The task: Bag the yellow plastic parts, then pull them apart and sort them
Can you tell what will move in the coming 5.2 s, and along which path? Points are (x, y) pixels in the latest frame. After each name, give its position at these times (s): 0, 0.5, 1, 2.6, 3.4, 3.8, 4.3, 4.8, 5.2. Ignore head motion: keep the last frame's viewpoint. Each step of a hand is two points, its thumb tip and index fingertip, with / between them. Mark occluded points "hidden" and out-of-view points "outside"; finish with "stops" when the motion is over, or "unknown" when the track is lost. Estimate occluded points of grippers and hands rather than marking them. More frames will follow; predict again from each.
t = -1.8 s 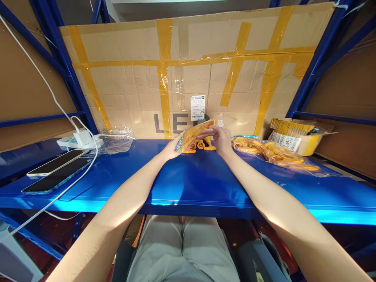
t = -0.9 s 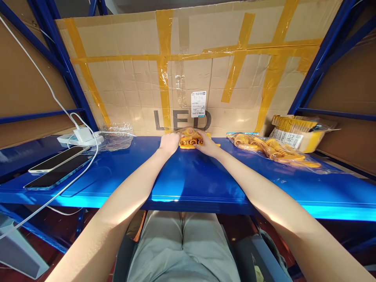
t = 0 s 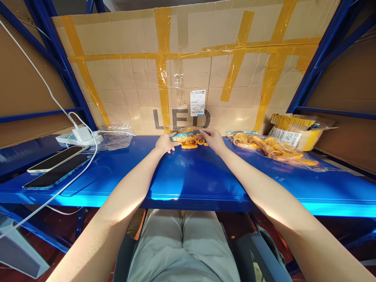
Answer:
clear plastic bag with colorful header: (188, 135) (191, 129) (192, 131) (196, 107) (201, 135) (196, 131) (197, 140) (194, 140) (192, 144)
right hand: (197, 129)/(195, 131) (203, 123)/(199, 125) (203, 124)/(199, 123) (231, 110)/(217, 102) (220, 116)/(214, 124) unknown

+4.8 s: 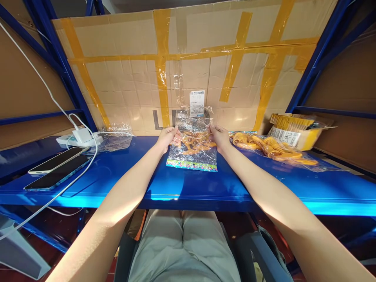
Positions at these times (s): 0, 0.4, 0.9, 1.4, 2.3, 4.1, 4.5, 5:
clear plastic bag with colorful header: (193, 141) (191, 144) (191, 142) (187, 140) (199, 135) (114, 136) stops
left hand: (182, 121)/(179, 133) (187, 127)/(178, 135) (176, 119)/(176, 132) (166, 122)/(172, 126) (189, 148)/(203, 132) (128, 145)/(126, 147) (129, 145)/(132, 141) (177, 142)/(179, 134)
right hand: (207, 121)/(209, 128) (205, 122)/(208, 132) (209, 120)/(213, 131) (200, 124)/(205, 133) (213, 119)/(211, 123) (189, 150)/(188, 141) (188, 153)/(187, 140) (200, 138)/(198, 130)

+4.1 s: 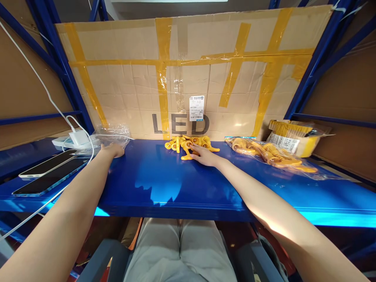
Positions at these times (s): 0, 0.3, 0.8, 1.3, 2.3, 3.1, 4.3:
clear plastic bag with colorful header: (244, 146) (244, 146) (244, 146) (245, 145) (236, 145) (231, 146) (202, 125)
left hand: (126, 148)/(124, 151) (127, 149)/(130, 144) (176, 146)/(178, 138) (188, 153)/(182, 143) (186, 153)/(186, 141) unknown
right hand: (188, 155)/(187, 145) (187, 158)/(186, 145) (199, 142)/(198, 134) (232, 145)/(244, 138) (230, 148)/(228, 145) (227, 152)/(225, 140) (208, 133)/(207, 126)

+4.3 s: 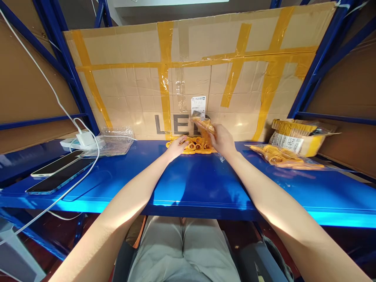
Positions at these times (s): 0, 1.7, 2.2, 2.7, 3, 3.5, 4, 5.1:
clear plastic bag with colorful header: (203, 125) (192, 128) (184, 127) (190, 116) (197, 119) (198, 96) (186, 135) (194, 142)
left hand: (190, 142)/(188, 135) (185, 120)/(179, 122) (175, 121)/(173, 123) (181, 108)/(181, 109) (190, 120)/(190, 115) (172, 95)/(175, 87) (178, 130)/(174, 130) (175, 132)/(177, 140)
right hand: (210, 133)/(209, 126) (197, 127)/(198, 126) (187, 116)/(188, 121) (204, 105)/(199, 108) (212, 115)/(206, 115) (240, 89)/(213, 89) (205, 123)/(205, 132) (213, 126)/(214, 133)

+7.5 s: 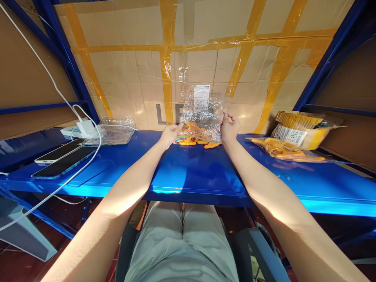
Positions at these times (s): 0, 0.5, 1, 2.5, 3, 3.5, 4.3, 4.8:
clear plastic bag with colorful header: (201, 116) (193, 131) (191, 130) (115, 128) stops
left hand: (183, 124)/(181, 133) (178, 122)/(172, 112) (174, 127)/(170, 111) (116, 135)/(116, 138) unknown
right hand: (225, 111)/(223, 112) (210, 116)/(210, 119) (207, 119)/(206, 122) (198, 136)/(197, 129) (196, 139)/(197, 129) (241, 136)/(239, 128) (250, 129)/(250, 131) (259, 129)/(250, 130)

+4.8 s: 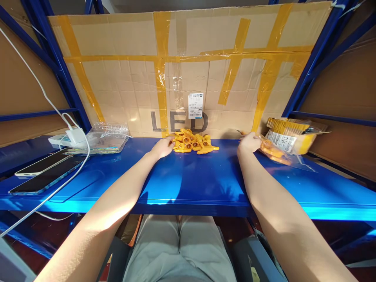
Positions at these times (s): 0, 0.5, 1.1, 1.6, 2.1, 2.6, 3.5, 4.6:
clear plastic bag with colorful header: (275, 150) (237, 126) (192, 129) (188, 132) (191, 128) (191, 132) (189, 130) (207, 119)
left hand: (174, 143)/(174, 138) (175, 141)/(175, 128) (182, 136)/(177, 129) (175, 130)/(172, 126) (178, 128)/(180, 120) (175, 130)/(177, 127) (181, 123)/(181, 125) unknown
right hand: (252, 135)/(243, 136) (227, 116)/(219, 124) (208, 117)/(208, 129) (200, 123)/(200, 128) (203, 122)/(205, 123) (198, 129)/(201, 124) (204, 117)/(203, 118) (221, 104)/(215, 104)

